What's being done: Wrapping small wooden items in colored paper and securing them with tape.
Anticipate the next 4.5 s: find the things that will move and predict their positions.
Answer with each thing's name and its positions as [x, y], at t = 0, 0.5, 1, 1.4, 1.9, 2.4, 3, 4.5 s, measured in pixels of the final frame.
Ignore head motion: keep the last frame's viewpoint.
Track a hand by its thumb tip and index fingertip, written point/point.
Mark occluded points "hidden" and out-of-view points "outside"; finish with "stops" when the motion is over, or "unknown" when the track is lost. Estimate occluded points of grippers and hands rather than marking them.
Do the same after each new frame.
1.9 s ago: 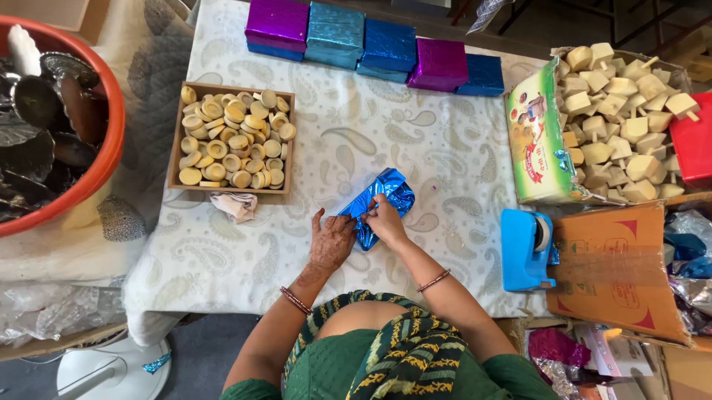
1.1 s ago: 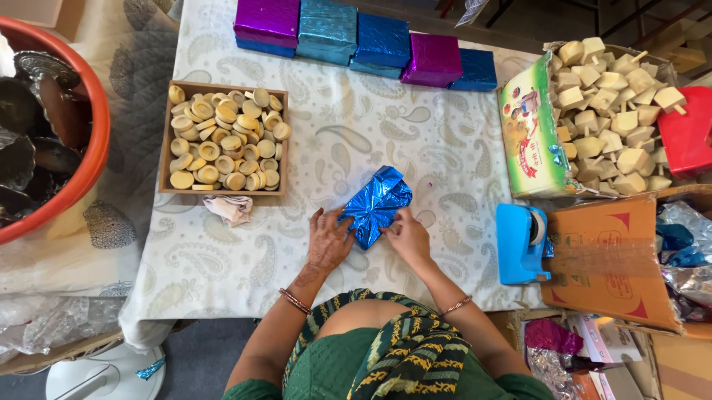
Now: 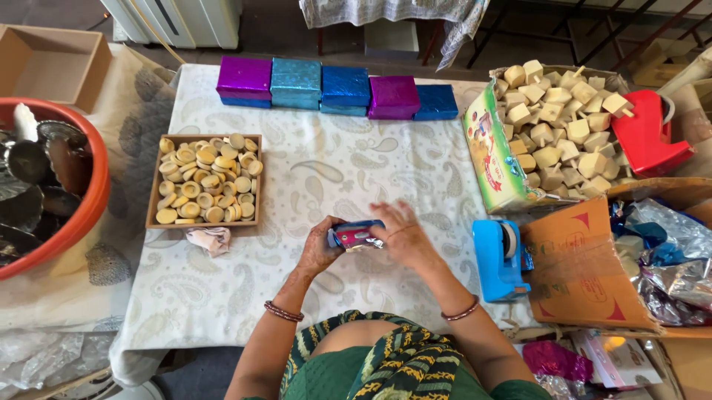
blue foil-wrapped box: [356, 234] [359, 236] [368, 237] [375, 240] [372, 237] [360, 228] [364, 232] [356, 232]
left hand: [347, 244]/[344, 223] [350, 249]/[344, 227] [370, 260]/[359, 206] [377, 229]/[379, 223] [370, 219]/[372, 215] [358, 261]/[320, 207] [359, 247]/[336, 198] [359, 255]/[347, 224]
right hand: [375, 242]/[370, 227] [381, 229]/[383, 207] [379, 234]/[391, 216] [384, 233]/[388, 224] [386, 226]/[391, 227] [385, 221]/[390, 211] [383, 202]/[386, 194] [368, 234]/[367, 233]

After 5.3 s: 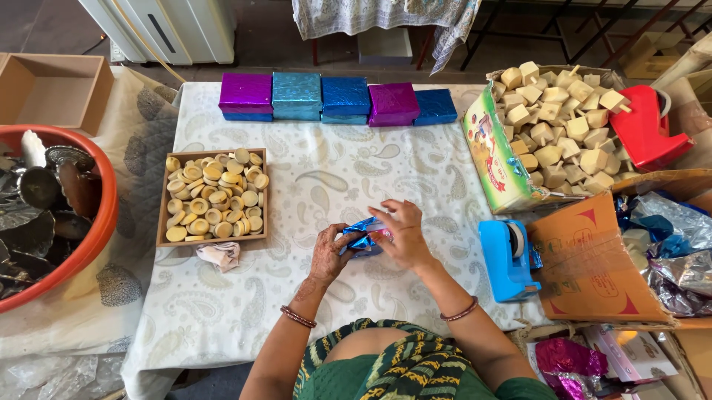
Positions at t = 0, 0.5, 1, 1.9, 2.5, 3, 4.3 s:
left hand: [356, 251]/[360, 234] [356, 249]/[359, 231] [356, 243]/[355, 239] [360, 239]/[360, 233] [362, 234]/[361, 220] [363, 234]/[361, 228] [369, 242]/[364, 234]
right hand: [370, 235]/[370, 214] [391, 250]/[391, 229] [377, 240]/[379, 236] [379, 239]/[377, 235] [377, 233]/[375, 222] [378, 233]/[376, 230] [380, 233]/[377, 228]

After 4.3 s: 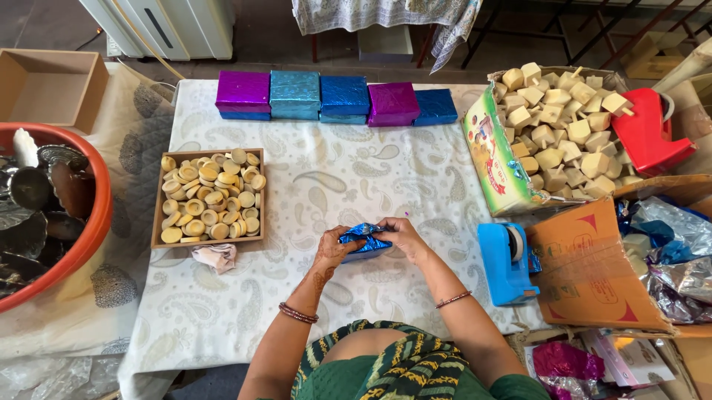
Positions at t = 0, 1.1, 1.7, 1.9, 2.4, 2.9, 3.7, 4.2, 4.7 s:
right hand: [376, 235]/[373, 230] [378, 250]/[371, 236] [377, 252]/[371, 238] [372, 254]/[369, 237] [367, 245]/[370, 237] [368, 244]/[370, 238] [379, 250]/[368, 241] [377, 244]/[373, 244] [379, 242]/[373, 239]

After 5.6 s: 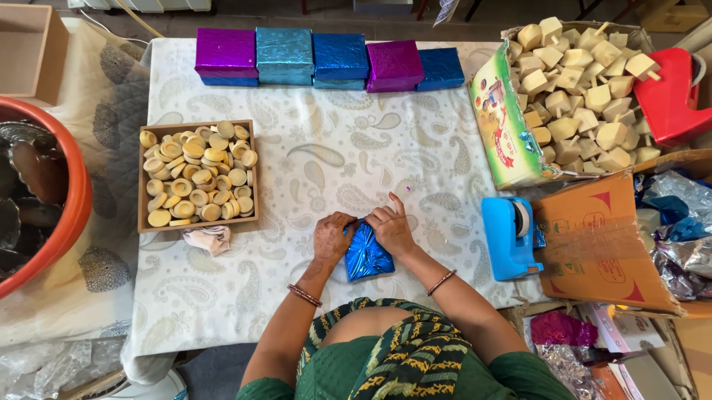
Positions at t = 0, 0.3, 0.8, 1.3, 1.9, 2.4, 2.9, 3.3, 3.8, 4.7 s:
left hand: [357, 225]/[354, 220] [362, 229]/[354, 218] [364, 232]/[352, 210] [360, 228]/[354, 215] [362, 226]/[356, 219] [358, 227]/[355, 217] [359, 230]/[357, 226] [363, 241]/[358, 225] stops
right hand: [373, 220]/[367, 221] [366, 220]/[368, 218] [369, 223]/[368, 211] [368, 224]/[365, 215] [362, 224]/[366, 220] [370, 227]/[365, 221] [370, 236]/[367, 223] [370, 236]/[368, 222] [543, 266]/[552, 260] [533, 274]/[531, 271]

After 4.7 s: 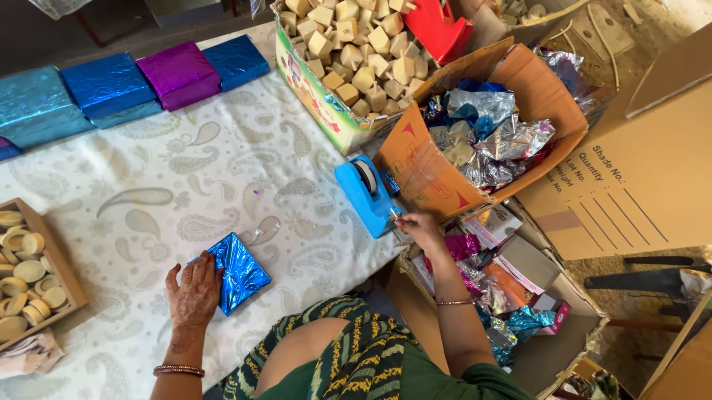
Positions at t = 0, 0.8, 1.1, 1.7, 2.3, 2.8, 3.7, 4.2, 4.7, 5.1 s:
blue foil-wrapped box: [233, 273] [231, 275] [231, 270] [242, 269] stops
piece of clear tape: [394, 216] [392, 222] [342, 229] [234, 245] [224, 245] [227, 245] hidden hidden hidden hidden
left hand: [219, 269]/[209, 255] [216, 270]/[207, 257] [222, 269]/[211, 256] [237, 276]/[216, 256] stops
right hand: [397, 223]/[396, 221] [395, 227]/[395, 224] [376, 250]/[381, 247] [233, 247]/[235, 248] [223, 241]/[225, 240] [224, 242]/[223, 236] [224, 247]/[218, 218] [227, 242]/[225, 216] [235, 246]/[239, 226] [247, 254]/[252, 229]

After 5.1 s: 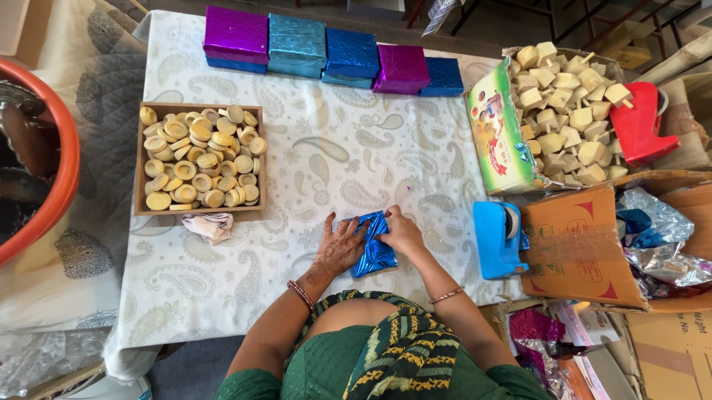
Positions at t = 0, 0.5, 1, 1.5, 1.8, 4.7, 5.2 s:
blue foil-wrapped box: [372, 244] [368, 245] [372, 237] [365, 236] [373, 233] [454, 71] [465, 62]
left hand: [363, 244]/[367, 220] [360, 231]/[352, 205] [335, 215]/[319, 198] [352, 260]/[334, 226] [349, 261]/[336, 229] unknown
right hand: [376, 234]/[389, 216] [381, 273]/[399, 241] [419, 231]/[427, 221] [365, 252]/[390, 221] [377, 257]/[379, 225] [427, 97]/[441, 65] [460, 75]/[492, 44]

